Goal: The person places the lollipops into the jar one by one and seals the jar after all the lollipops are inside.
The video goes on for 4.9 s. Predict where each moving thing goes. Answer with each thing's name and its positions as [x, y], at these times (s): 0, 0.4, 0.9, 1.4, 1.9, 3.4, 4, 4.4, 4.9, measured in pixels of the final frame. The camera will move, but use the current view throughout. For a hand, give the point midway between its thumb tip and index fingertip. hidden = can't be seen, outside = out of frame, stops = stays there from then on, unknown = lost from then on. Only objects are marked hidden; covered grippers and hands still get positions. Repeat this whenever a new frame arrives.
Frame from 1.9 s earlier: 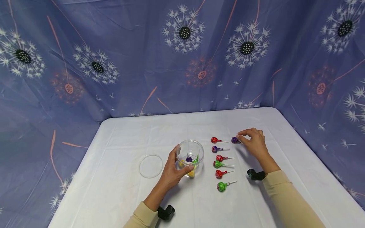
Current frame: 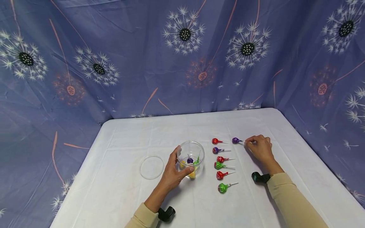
purple lollipop: [237, 141] [238, 144] [235, 141] [223, 141] [205, 145] [189, 160] stops
right hand: [250, 143] [248, 140] [242, 135] [229, 133] [210, 137] [191, 156] [205, 147] [217, 152] [229, 171]

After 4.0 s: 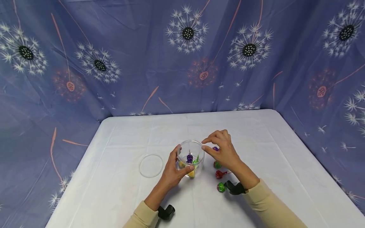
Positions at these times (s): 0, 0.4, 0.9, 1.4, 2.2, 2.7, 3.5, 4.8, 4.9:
green lollipop: [221, 187] [221, 187] [221, 187] [221, 187] [223, 187] [223, 187] [225, 171] [196, 151] [194, 152]
right hand: [206, 146] [218, 151] [229, 170] [235, 181] [235, 185] [235, 184] [229, 166] [198, 145] [196, 146]

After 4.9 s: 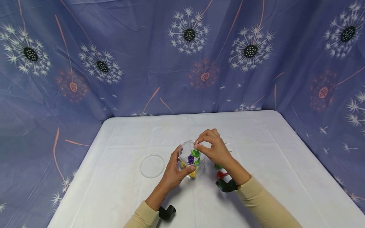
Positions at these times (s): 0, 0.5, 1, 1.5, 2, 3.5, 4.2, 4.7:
green lollipop: [196, 153] [191, 157] [194, 160] stops
red lollipop: [221, 175] [221, 175] [221, 175] [221, 175] [221, 175] [222, 175] [220, 176] [228, 172]
right hand: [198, 147] [193, 151] [193, 152] [201, 148] [216, 153] [235, 175] [233, 173] [229, 166]

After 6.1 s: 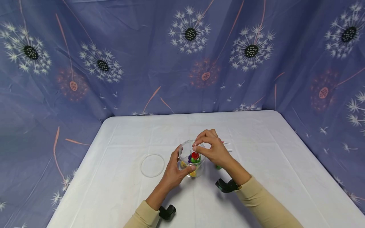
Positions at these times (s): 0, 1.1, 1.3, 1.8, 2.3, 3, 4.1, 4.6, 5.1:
red lollipop: [195, 155] [186, 166] stops
green lollipop: [218, 167] [218, 167] [218, 167] [218, 167] [218, 167] [221, 165] [223, 165] [229, 161] [219, 150]
right hand: [197, 148] [193, 153] [198, 149] [215, 149] [232, 157] [236, 166] [235, 163] [234, 155] [224, 143]

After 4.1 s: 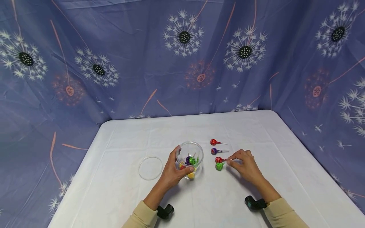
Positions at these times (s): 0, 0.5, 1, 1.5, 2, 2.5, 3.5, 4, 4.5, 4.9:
green lollipop: [220, 166] [225, 162] [215, 150] [199, 149] [192, 158] [192, 162] hidden hidden hidden hidden
right hand: [232, 163] [230, 155] [220, 144] [202, 142] [193, 152] [192, 156] [214, 146] [230, 151] [232, 158] [233, 160]

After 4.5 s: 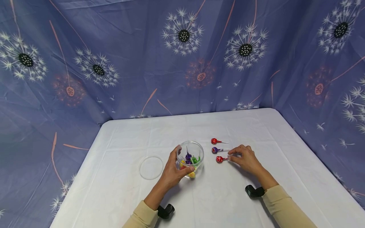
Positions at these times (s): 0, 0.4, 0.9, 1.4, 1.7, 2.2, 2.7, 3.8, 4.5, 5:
red lollipop: [220, 160] [220, 160] [220, 159] [220, 158] [226, 158] [221, 151] [206, 146] [188, 155] stops
right hand: [233, 157] [233, 160] [234, 160] [233, 156] [230, 152] [224, 145] [210, 139] [189, 149] [199, 140] [215, 139]

